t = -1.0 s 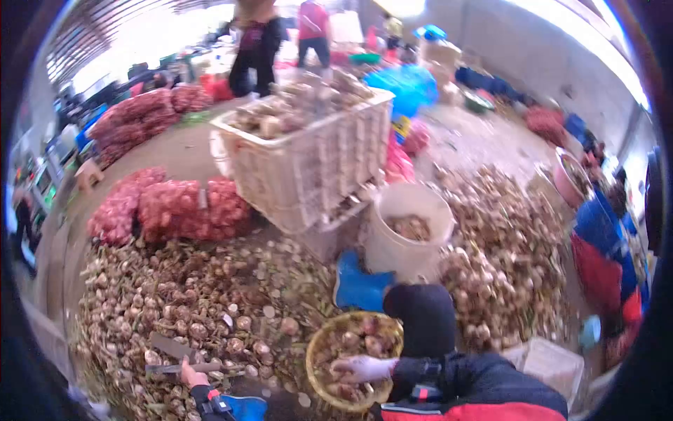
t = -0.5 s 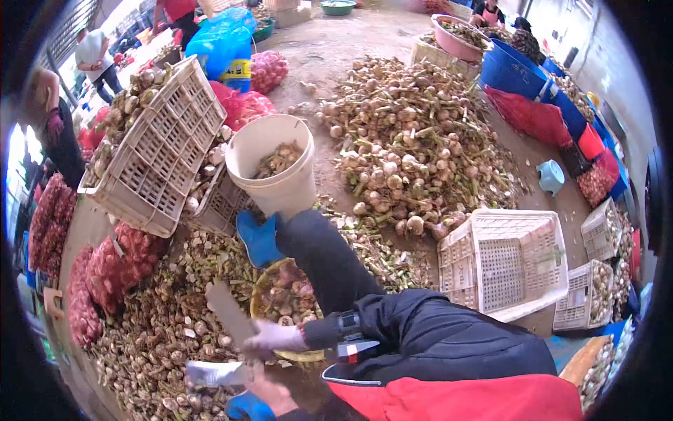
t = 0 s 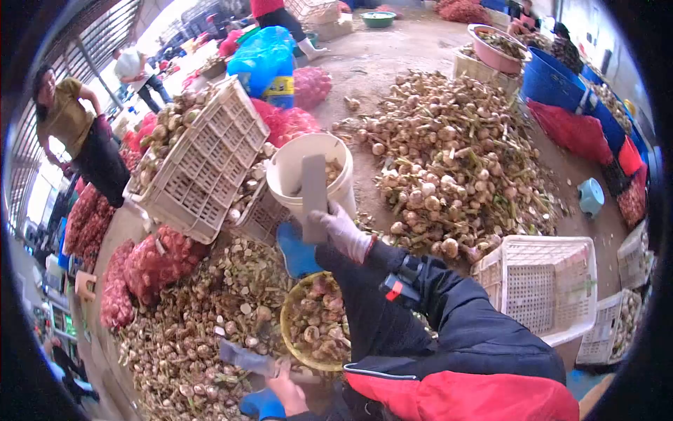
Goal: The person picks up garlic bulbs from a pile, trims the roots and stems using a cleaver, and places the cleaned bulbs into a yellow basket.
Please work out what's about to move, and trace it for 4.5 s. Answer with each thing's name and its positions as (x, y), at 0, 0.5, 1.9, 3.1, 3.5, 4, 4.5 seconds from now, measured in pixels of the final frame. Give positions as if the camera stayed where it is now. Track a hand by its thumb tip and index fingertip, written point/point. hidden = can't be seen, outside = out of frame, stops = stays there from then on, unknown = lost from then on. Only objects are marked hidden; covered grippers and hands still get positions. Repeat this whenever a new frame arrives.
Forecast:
steel cleaver: (248, 359) (253, 373) (270, 373) (271, 362) (260, 363) (247, 364) (289, 360)
gray rectangular sharpening stone: (313, 197) (435, 177) (416, 241) (416, 241) (416, 241) hidden hidden
garlic bulb: hidden hidden (269, 356) (289, 364) hidden hidden hidden
garlic bulb: hidden hidden hidden hidden (295, 341) (267, 353) (270, 359)
left hand: (287, 362)/(280, 358) (289, 373)/(282, 369) (274, 373)/(267, 371) (284, 372)/(278, 368) (285, 367)/(281, 365) (268, 367)/(266, 364) (283, 377)/(275, 374)
right hand: (312, 215)/(313, 200) (430, 179)/(428, 179) (272, 368)/(262, 353) (281, 363)/(278, 359) (296, 349)/(290, 338) (273, 366)/(264, 345) (282, 374)/(266, 356)

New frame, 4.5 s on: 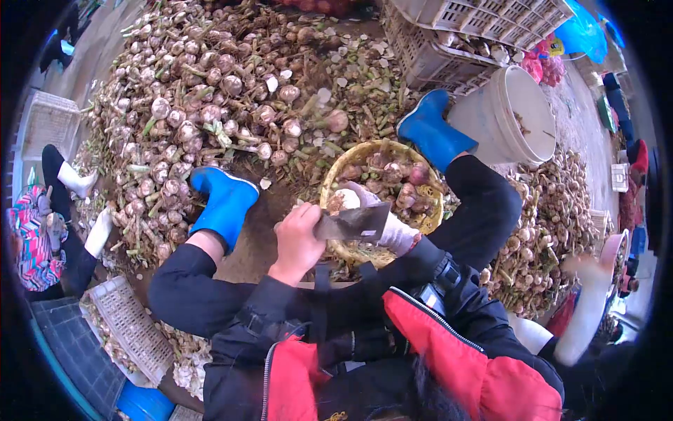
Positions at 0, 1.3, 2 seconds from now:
steel cleaver: (354, 223) (259, 147) (345, 214)
garlic bulb: hidden (298, 166) (343, 200)
left hand: (317, 228)/(317, 218) (298, 168)/(295, 159) (306, 221)/(305, 208)
right hand: (336, 235)/(339, 192) (327, 193)/(338, 162) (335, 229)/(334, 195)

